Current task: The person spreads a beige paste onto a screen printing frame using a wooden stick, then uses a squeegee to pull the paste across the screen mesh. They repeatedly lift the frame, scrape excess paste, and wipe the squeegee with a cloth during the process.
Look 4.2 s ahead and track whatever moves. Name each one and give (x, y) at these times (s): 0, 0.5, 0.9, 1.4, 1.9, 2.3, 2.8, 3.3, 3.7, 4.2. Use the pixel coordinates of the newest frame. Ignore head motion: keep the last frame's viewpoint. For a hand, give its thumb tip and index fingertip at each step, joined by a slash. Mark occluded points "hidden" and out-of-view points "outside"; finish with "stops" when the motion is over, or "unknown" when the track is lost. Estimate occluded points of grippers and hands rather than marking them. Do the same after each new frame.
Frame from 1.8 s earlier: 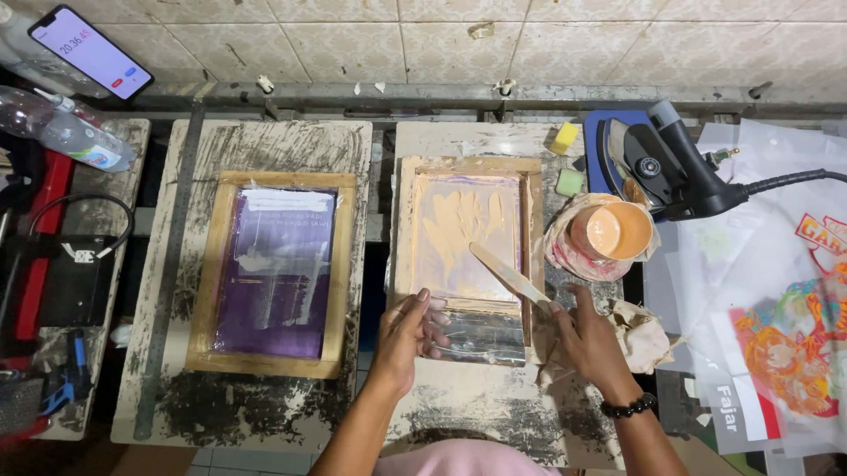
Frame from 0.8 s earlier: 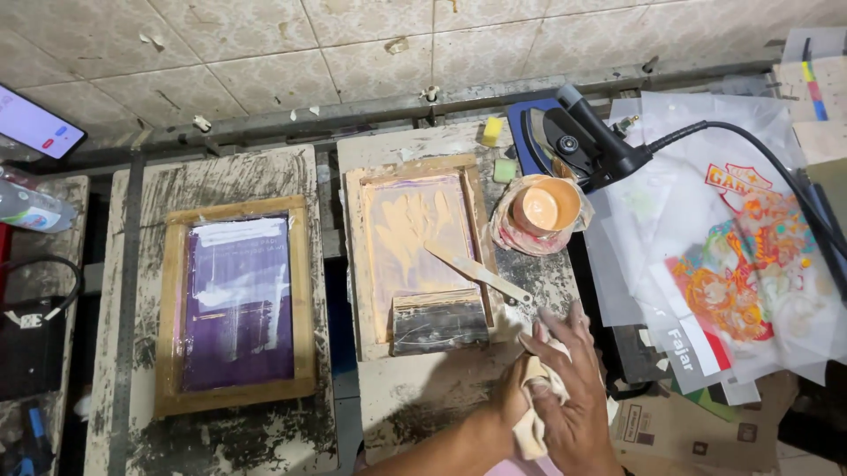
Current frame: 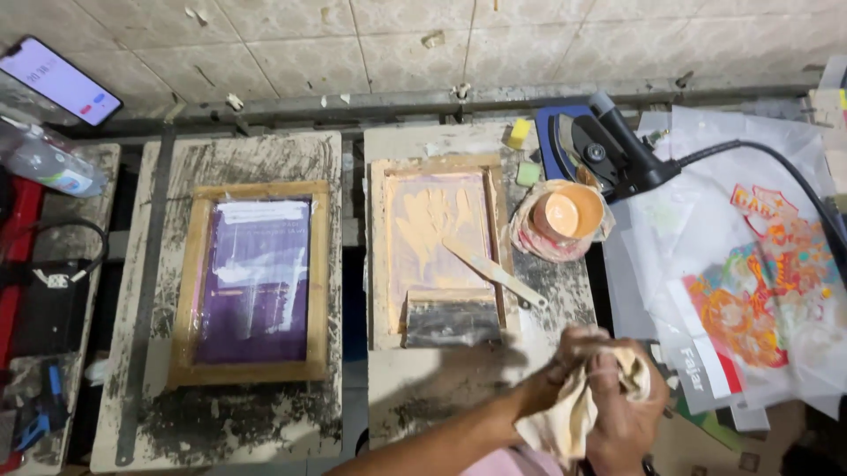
crumpled beige cloth rag: (577, 403) (541, 353) (586, 358) (513, 303) (490, 295) (509, 295) (497, 298) (524, 283) (486, 292) (508, 283)
left hand: (606, 379)/(625, 370) (541, 348)/(532, 347) (534, 336)/(535, 380) (521, 296)/(519, 247) (466, 243)/(511, 267) (538, 283)/(532, 301) (466, 260)/(566, 267) (470, 271)/(565, 275) (494, 251)/(521, 221) (498, 262)/(533, 257)
right hand: (603, 356)/(587, 363) (541, 340)/(530, 303) (587, 310)/(580, 324) (533, 282)/(513, 272) (485, 385)/(521, 389) (511, 389)/(533, 386) (491, 324)/(490, 282) (523, 288)/(516, 256) (482, 298)/(470, 255) (503, 299)/(511, 276)

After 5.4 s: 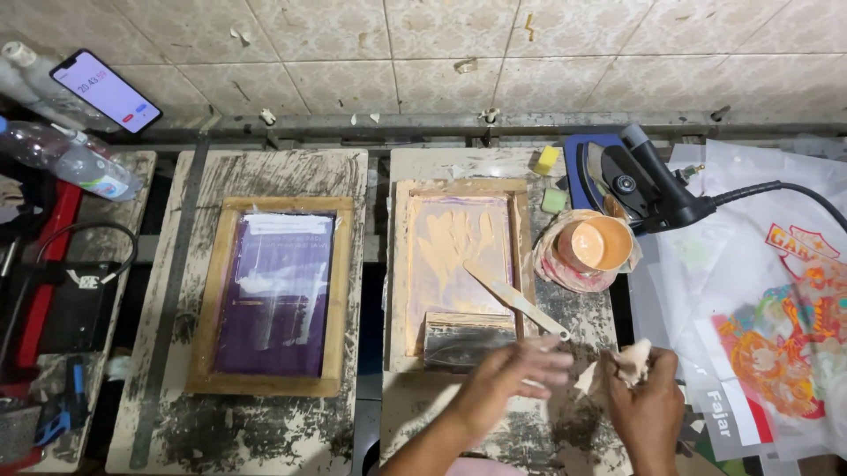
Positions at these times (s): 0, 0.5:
crumpled beige cloth rag: (625, 364) (587, 361)
left hand: (525, 348)/(560, 340) (499, 309)/(510, 295)
right hand: (605, 360)/(630, 362) (600, 350)/(609, 375)

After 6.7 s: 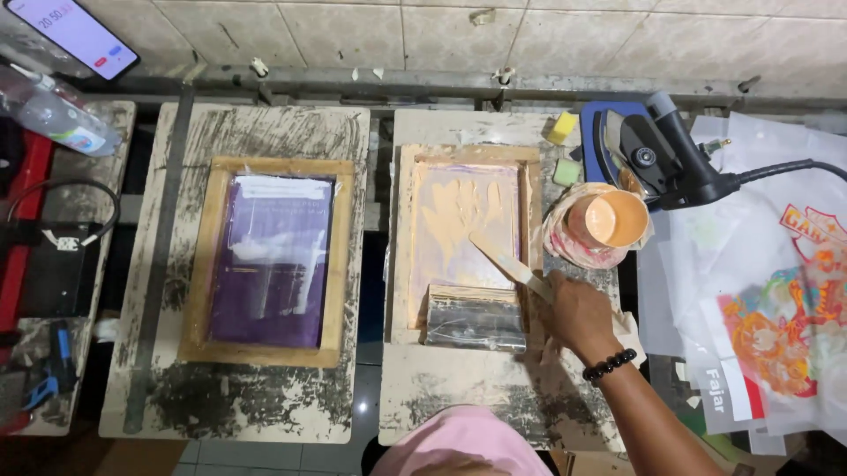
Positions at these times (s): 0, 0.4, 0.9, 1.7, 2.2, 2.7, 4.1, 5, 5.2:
flat wooden spatula stick: (517, 270) (519, 266) (535, 264) (660, 244) (638, 256) stops
paint-stained metal squeegee: (474, 319) (474, 319) (474, 319) (474, 319) (474, 319) (475, 317) (468, 202) (472, 208) (477, 233)
left hand: (483, 461)/(489, 452) (458, 472)/(461, 458) (447, 412)/(436, 388) (468, 385)/(470, 370) (416, 341)/(423, 331) (408, 274)/(407, 262) stops
right hand: (548, 307)/(554, 282) (559, 306)/(556, 287) (577, 299)/(578, 311) (700, 287)/(700, 294) (645, 287)/(661, 254) (498, 346)/(474, 313) (486, 217)/(480, 209) (490, 224)/(478, 205) (484, 245)/(472, 229)

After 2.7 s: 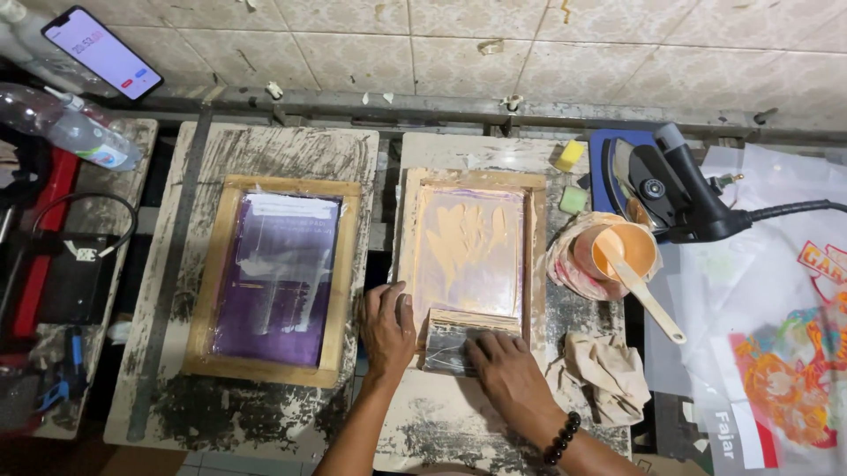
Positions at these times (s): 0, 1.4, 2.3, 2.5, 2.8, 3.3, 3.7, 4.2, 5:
paint-stained metal squeegee: (470, 342) (470, 226) (474, 232) (478, 258) (475, 215) (474, 240) (469, 268) (464, 303) (520, 294)
left hand: (404, 296)/(404, 283) (401, 292)/(406, 281) (402, 292)/(406, 281) (404, 292)/(407, 281) (404, 293)/(406, 282) (402, 292)/(404, 280) (393, 293)/(405, 279) (381, 297)/(395, 282) (498, 362)/(500, 351)
right hand: (492, 372)/(469, 338) (487, 241)/(481, 232) (490, 248)/(479, 229) (483, 269)/(472, 253) (500, 240)/(499, 229) (489, 255)/(489, 245) (482, 285)/(484, 276) (485, 324)/(482, 308) (524, 300)/(525, 297)

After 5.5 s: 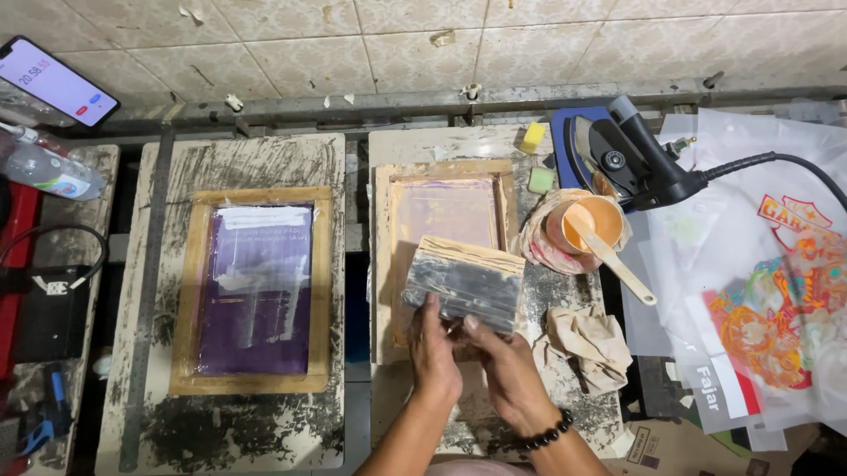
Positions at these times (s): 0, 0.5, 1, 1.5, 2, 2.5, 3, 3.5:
flat wooden spatula stick: (611, 258) (614, 264) (632, 251) (671, 328) (673, 319) (675, 306) (666, 294) (659, 270)
paint-stained metal squeegee: (464, 284) (438, 290) (452, 289) (544, 241) (566, 227) (566, 225) (562, 241) (554, 251)
left hand: (427, 300)/(437, 292) (400, 274)/(402, 266) (416, 261)/(421, 254) (526, 197)/(525, 196) (551, 181)/(549, 184) (552, 180)/(550, 183) (552, 195)/(547, 199) (540, 208)/(542, 211)
right hand: (470, 329)/(470, 314) (612, 295)/(645, 262) (654, 284)/(664, 278) (725, 352)/(705, 337) (724, 339)/(704, 329) (725, 327)/(708, 318) (711, 313)/(699, 304) (700, 285)/(688, 280)

